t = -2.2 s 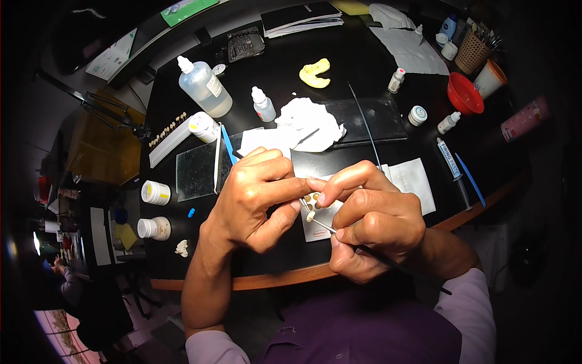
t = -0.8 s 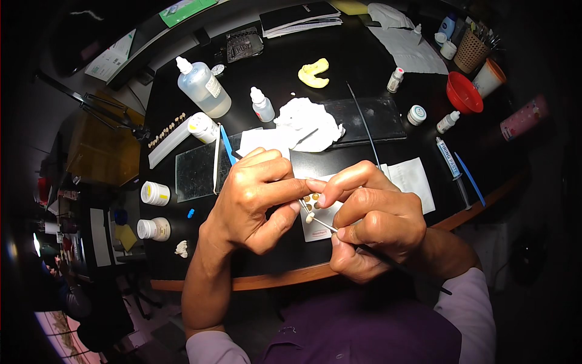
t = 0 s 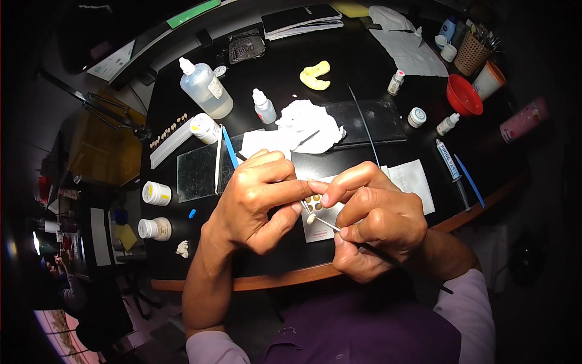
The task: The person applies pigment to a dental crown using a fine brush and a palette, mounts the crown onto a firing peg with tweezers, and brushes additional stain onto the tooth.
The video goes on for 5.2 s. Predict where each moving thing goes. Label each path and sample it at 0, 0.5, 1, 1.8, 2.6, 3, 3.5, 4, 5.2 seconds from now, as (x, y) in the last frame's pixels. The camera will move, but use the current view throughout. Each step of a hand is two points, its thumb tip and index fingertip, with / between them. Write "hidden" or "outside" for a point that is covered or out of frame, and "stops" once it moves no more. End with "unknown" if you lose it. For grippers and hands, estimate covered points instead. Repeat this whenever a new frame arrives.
fine black-handled brush: (379, 254) (380, 254) (379, 256) (380, 253) (378, 253) (379, 254) (380, 256) (379, 257) (396, 245)

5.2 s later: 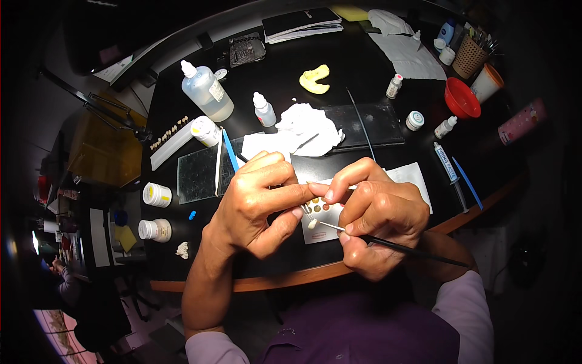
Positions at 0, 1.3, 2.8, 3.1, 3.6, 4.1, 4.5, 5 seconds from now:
fine black-handled brush: (393, 246) (375, 136) (359, 141) (357, 145) (359, 132) (355, 131) (349, 142) (342, 133)
metal tweezers: (304, 208) (259, 146) (272, 139) (276, 136) (278, 133) (279, 131) (278, 135) (277, 146)
small ivory dental crown: (312, 224) (274, 149) (288, 145) (291, 141) (293, 137) (294, 137) (292, 139) (291, 152)
thin gray peg with a tooth-shaped tip: (306, 142) (306, 142) (318, 129) (315, 140) (311, 137) (312, 136) (313, 137) (316, 134)
left hand: (291, 217)/(322, 191) (256, 146)/(264, 131) (270, 141)/(277, 122) (273, 139)/(278, 123) (276, 135)/(282, 119) (276, 134)/(280, 119) (273, 137)/(279, 127) (272, 145)/(279, 136)
right hand: (348, 231)/(359, 232) (351, 122)/(349, 117) (336, 124)/(335, 121) (327, 130)/(327, 128) (318, 127)/(328, 122) (318, 125)/(330, 123) (321, 127)/(327, 123) (324, 121)/(327, 119)

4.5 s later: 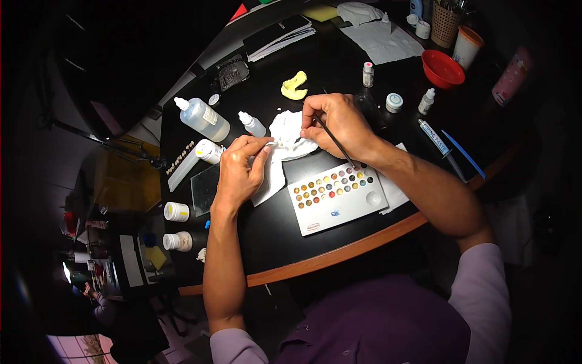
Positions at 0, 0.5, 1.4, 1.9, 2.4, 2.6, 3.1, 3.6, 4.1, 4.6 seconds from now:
fine black-handled brush: (333, 137) (325, 131) (336, 131) (339, 126) (340, 128) (342, 126) (345, 123) (346, 119) stops
metal tweezers: (270, 144) (270, 154) (261, 140) stops
small ivory dental crown: (284, 146) (283, 157) (277, 141) (279, 139) (276, 139) (275, 137) stops
thin gray peg with a tooth-shaped tip: (297, 140) (299, 137) (291, 133) stops
crumpled white tissue: (293, 136) (289, 134) (283, 129) (279, 129) (277, 128) (276, 127) (274, 128) (272, 130) (271, 136) (271, 136)
left hand: (266, 146)/(270, 137) (265, 154)/(270, 144) (263, 143)/(263, 133) (262, 142)/(263, 132) (260, 142)/(258, 132) stops

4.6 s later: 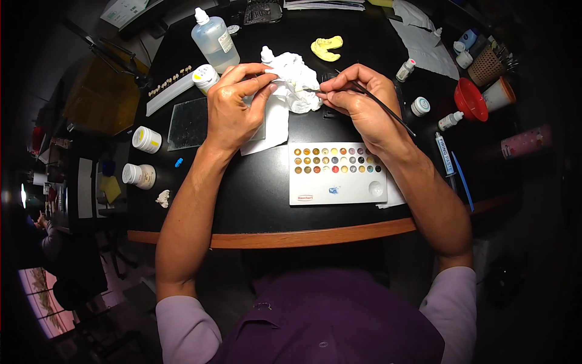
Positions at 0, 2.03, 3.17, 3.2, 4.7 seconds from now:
fine black-handled brush: (379, 102) (379, 104) (383, 104) (384, 104) (364, 137)
metal tweezers: (276, 82) hidden (279, 85) (280, 86) (279, 112)
small ivory dental crown: (293, 86) hidden (295, 90) (295, 92) (302, 134)
thin gray peg with a tooth-shaped tip: (311, 90) (310, 92) (315, 93) (319, 93) (316, 120)
right hand: (329, 93)/(329, 83) (327, 92)/(327, 83) (336, 88)/(333, 83) (339, 86)/(335, 82) (339, 113)/(334, 110)

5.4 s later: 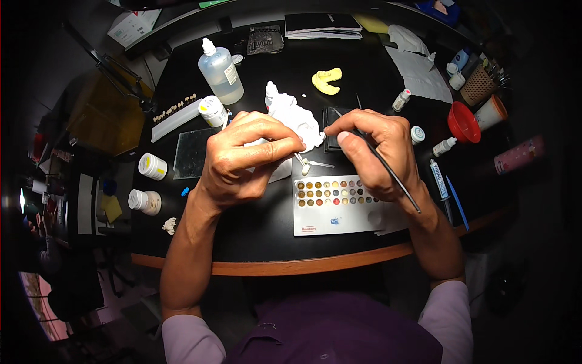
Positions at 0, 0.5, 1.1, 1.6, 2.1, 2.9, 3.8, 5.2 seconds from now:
fine black-handled brush: (380, 159) (397, 153) (395, 197) (393, 207) (391, 209) (390, 218) (395, 169) (369, 172)
metal tweezers: (295, 154) (301, 155) (303, 167) (305, 173) (306, 173) (307, 173) (287, 150) (299, 156)
small ivory dental crown: (306, 169) (312, 168) (314, 179) (314, 185) (314, 185) (316, 186) (298, 161) (312, 168)
left hand: (282, 150)/(301, 143) (286, 153)/(305, 145) (286, 166)/(310, 155) (285, 173)/(313, 161) (289, 172)/(312, 161) (295, 174)/(315, 164) (267, 154)/(290, 135) (276, 160)/(298, 141)
right hand: (346, 135)/(339, 134) (369, 143)/(358, 126) (352, 184)/(364, 181) (350, 189)/(359, 192) (344, 194)/(360, 193) (348, 196)/(360, 198) (347, 178)/(354, 176) (336, 192)/(329, 185)

